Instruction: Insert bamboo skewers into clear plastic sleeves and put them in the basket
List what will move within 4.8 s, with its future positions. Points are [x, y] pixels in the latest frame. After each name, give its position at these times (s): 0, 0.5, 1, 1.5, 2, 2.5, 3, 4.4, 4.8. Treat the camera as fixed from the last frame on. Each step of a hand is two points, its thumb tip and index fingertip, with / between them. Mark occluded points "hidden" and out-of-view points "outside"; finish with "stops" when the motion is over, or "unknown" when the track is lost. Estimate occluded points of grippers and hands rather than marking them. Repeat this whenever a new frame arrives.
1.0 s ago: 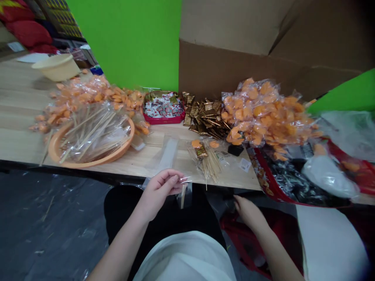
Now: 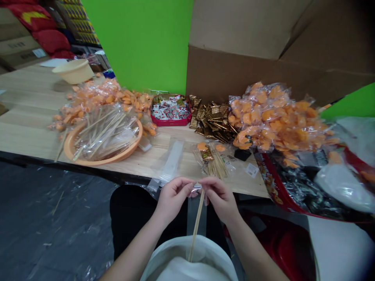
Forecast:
clear plastic sleeve with skewers: [197, 220] [197, 218] [172, 218] hidden hidden hidden hidden hidden hidden
small bunch of bamboo skewers: hidden hidden hidden hidden [219, 176] [229, 179] [242, 197] [195, 177] [200, 162]
clear plastic sleeve: hidden hidden hidden hidden hidden [173, 161] hidden [174, 159] [178, 176]
left hand: [194, 185]/[196, 183] [198, 187]/[195, 177] [178, 200]/[181, 198] [104, 122]/[95, 112] [168, 164]/[170, 160] [176, 167]/[178, 165] [195, 176]/[197, 170] [180, 159]/[182, 155] [186, 170]/[172, 156]
right hand: [205, 187]/[200, 184] [211, 184]/[205, 176] [202, 182]/[202, 188] [213, 169]/[213, 172] [214, 168]/[216, 171] [222, 169]/[219, 173] [239, 195]/[237, 202] [184, 164]/[187, 168] [203, 156]/[199, 160]

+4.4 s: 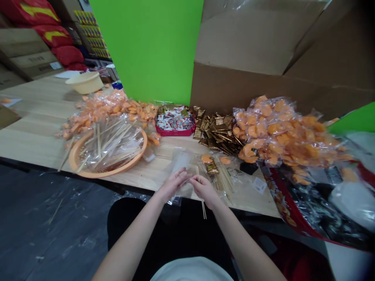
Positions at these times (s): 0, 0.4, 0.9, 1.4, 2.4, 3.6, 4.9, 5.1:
small bunch of bamboo skewers: [201, 193] [206, 178] [233, 171] [224, 177] [209, 184] [199, 217] [194, 221] [195, 221]
clear plastic sleeve: [179, 172] [183, 192] [188, 215] [192, 222] [191, 238] [201, 218] [198, 223] [200, 223]
left hand: [185, 172]/[187, 167] [192, 187]/[177, 169] [203, 205]/[201, 196] [198, 202]/[199, 187] [201, 225]/[208, 200] [200, 210]/[202, 192] [190, 190]/[196, 190] [196, 193]/[200, 192]
right hand: [189, 179]/[192, 183] [209, 171]/[205, 175] [245, 159]/[230, 173] [227, 167]/[215, 181] [208, 168]/[206, 184] [200, 194]/[201, 202] [238, 223]/[235, 222] [246, 217]/[242, 214]

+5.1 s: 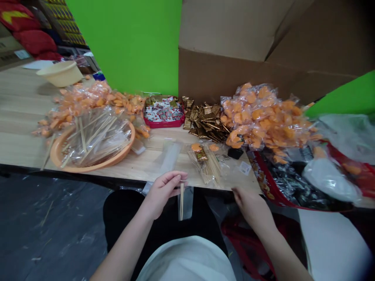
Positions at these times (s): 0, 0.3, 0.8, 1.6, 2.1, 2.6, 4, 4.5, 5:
small bunch of bamboo skewers: [182, 201] [192, 211] [194, 220] [192, 219] [158, 196] hidden hidden hidden hidden
clear plastic sleeve: [186, 202] [196, 212] [200, 222] [198, 218] [160, 200] hidden hidden hidden hidden
left hand: [181, 177]/[186, 176] [194, 182]/[197, 177] [196, 193]/[196, 185] [196, 187]/[196, 188] [165, 176]/[169, 178] [184, 186]/[189, 186] [187, 214]/[194, 211] unknown
right hand: [230, 196]/[227, 194] [199, 188]/[196, 187] [204, 189]/[196, 188] [208, 177]/[203, 174] [207, 180]/[202, 182] [190, 183]/[183, 173] [193, 206]/[189, 205] unknown

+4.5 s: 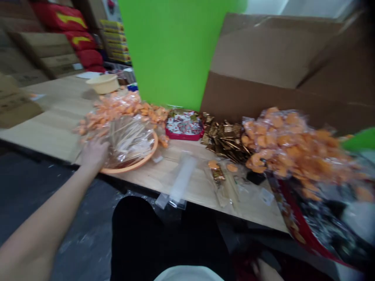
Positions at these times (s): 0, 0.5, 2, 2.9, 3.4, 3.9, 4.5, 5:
small bunch of bamboo skewers: hidden [234, 186] [214, 221] [220, 225] [230, 212] [209, 177] [207, 187] [252, 202]
clear plastic sleeve: hidden hidden hidden hidden [184, 178] [187, 173] [194, 177] [205, 208]

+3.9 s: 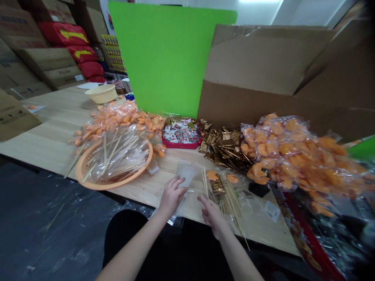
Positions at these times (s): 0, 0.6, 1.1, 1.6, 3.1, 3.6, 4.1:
small bunch of bamboo skewers: [206, 191] [203, 206] [252, 231] [267, 279] outside hidden hidden
clear plastic sleeve: [183, 187] [187, 195] [198, 237] outside outside hidden hidden
left hand: [184, 192]/[188, 191] [190, 204]/[190, 194] unknown
right hand: [200, 195]/[198, 202] [202, 211]/[197, 222] [246, 241]/[230, 238] outside/[236, 275] [211, 236]/[212, 244] [213, 243]/[209, 235] [210, 239]/[204, 238]

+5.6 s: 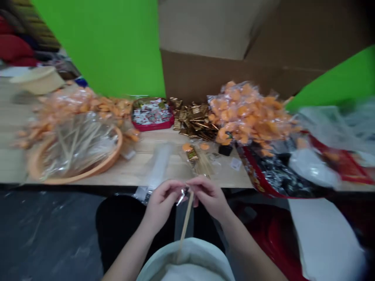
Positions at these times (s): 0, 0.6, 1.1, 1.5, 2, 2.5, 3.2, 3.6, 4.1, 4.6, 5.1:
small bunch of bamboo skewers: [186, 221] [172, 222] [161, 207] [138, 190] hidden hidden hidden hidden hidden hidden hidden
clear plastic sleeve: [184, 221] [170, 224] [161, 207] [139, 188] hidden hidden hidden hidden hidden hidden hidden
small bunch of bamboo skewers: hidden hidden hidden hidden [202, 163] [197, 177] [183, 212] [190, 193] [183, 190] [169, 184] [176, 163]
clear plastic sleeve: hidden hidden hidden hidden hidden hidden hidden [155, 163] [127, 161] [153, 173] [148, 181]
left hand: [182, 189]/[183, 188] [179, 192]/[177, 182] [164, 202]/[169, 206] [136, 184]/[144, 185] [129, 173]/[131, 164] [163, 189]/[167, 185] [174, 176]/[170, 164] [152, 171]/[153, 161] [130, 163]/[128, 166] [148, 175]/[152, 174] [140, 167]/[137, 163]
right hand: [191, 189]/[185, 184] [192, 184]/[185, 176] [184, 178]/[182, 182] [183, 175]/[181, 175] [203, 171]/[203, 174] unknown

